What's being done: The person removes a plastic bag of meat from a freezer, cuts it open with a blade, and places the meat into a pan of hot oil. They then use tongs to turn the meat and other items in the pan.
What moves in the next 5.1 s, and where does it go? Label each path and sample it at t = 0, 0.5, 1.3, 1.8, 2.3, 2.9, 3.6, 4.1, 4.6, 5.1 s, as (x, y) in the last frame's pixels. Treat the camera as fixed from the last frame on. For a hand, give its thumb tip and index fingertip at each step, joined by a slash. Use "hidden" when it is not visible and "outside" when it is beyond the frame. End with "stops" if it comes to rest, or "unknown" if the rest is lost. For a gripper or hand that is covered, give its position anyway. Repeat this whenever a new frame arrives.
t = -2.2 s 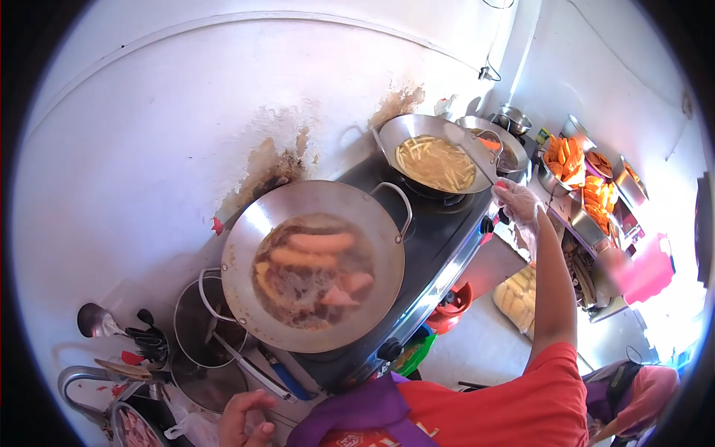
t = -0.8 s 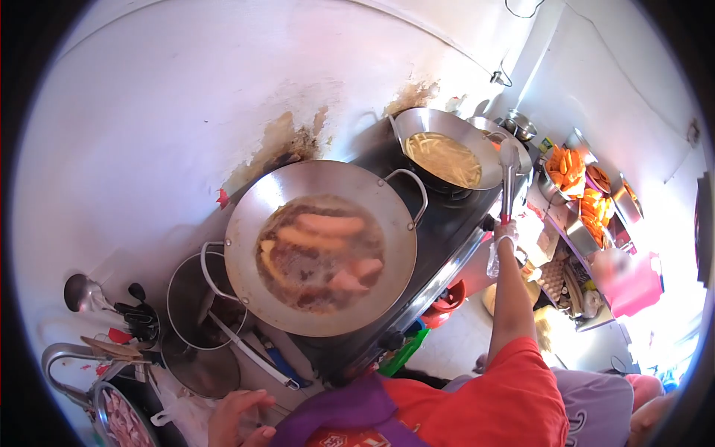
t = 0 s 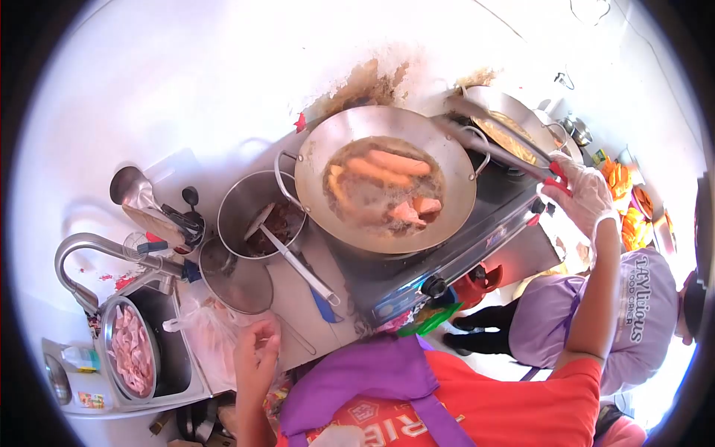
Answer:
metal tongs with red grips: (512, 148) (462, 226) (460, 216) (481, 212) (487, 205) (452, 183) (454, 182) (454, 190) (453, 190) (449, 191)
pink meat slice: (404, 213) (404, 213) (399, 220) (407, 199) (399, 198) stops
left hand: (275, 339)/(268, 323) (300, 358)/(294, 343) (306, 373)/(302, 356) stops
right hand: (546, 188)/(553, 168) (500, 255)/(517, 229) (519, 222)/(505, 199) (535, 242)/(538, 218) (542, 236)/(546, 207) (516, 202)/(508, 166) (534, 199)/(520, 160) (528, 202)/(523, 176) (524, 200)/(515, 173) (515, 205)/(504, 174)

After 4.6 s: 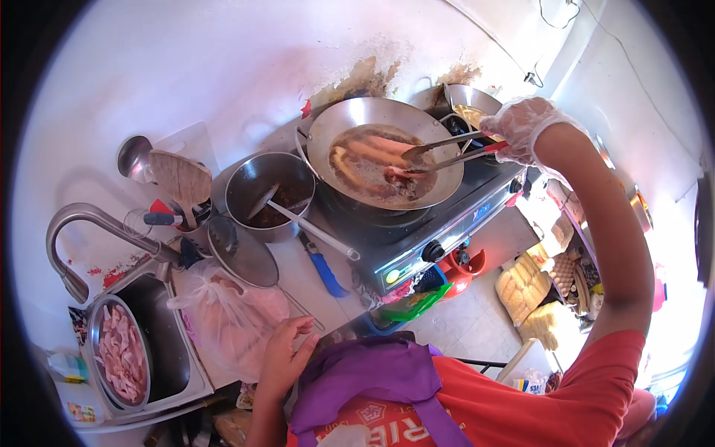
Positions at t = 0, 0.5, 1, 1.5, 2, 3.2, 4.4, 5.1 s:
metal tongs with red grips: (452, 151) (449, 152) (444, 150) (445, 150) (438, 148) (455, 144) (454, 179) (460, 157)
pink meat slice: (402, 172) (400, 170) (396, 166) (395, 163) (394, 159) (404, 156) (410, 160) (415, 145)
right hand: (508, 153)/(499, 135) (502, 158)/(491, 137) (498, 156)/(488, 135) (491, 162)/(488, 145) (488, 158)/(483, 138) (509, 158)/(506, 140) (499, 208)/(497, 176) (499, 190)/(501, 158)

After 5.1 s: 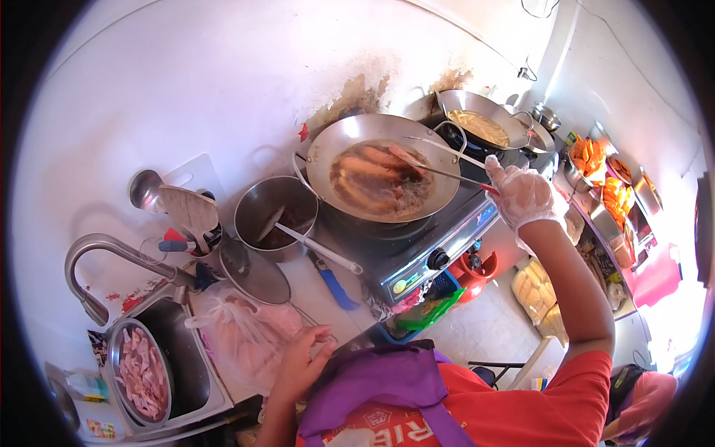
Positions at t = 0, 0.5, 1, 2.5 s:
metal tongs with red grips: (452, 164) (462, 170) (446, 157) (430, 142)
right hand: (494, 192)/(493, 160) (499, 194)/(497, 165) (482, 157)/(489, 155) (476, 149)/(470, 132)

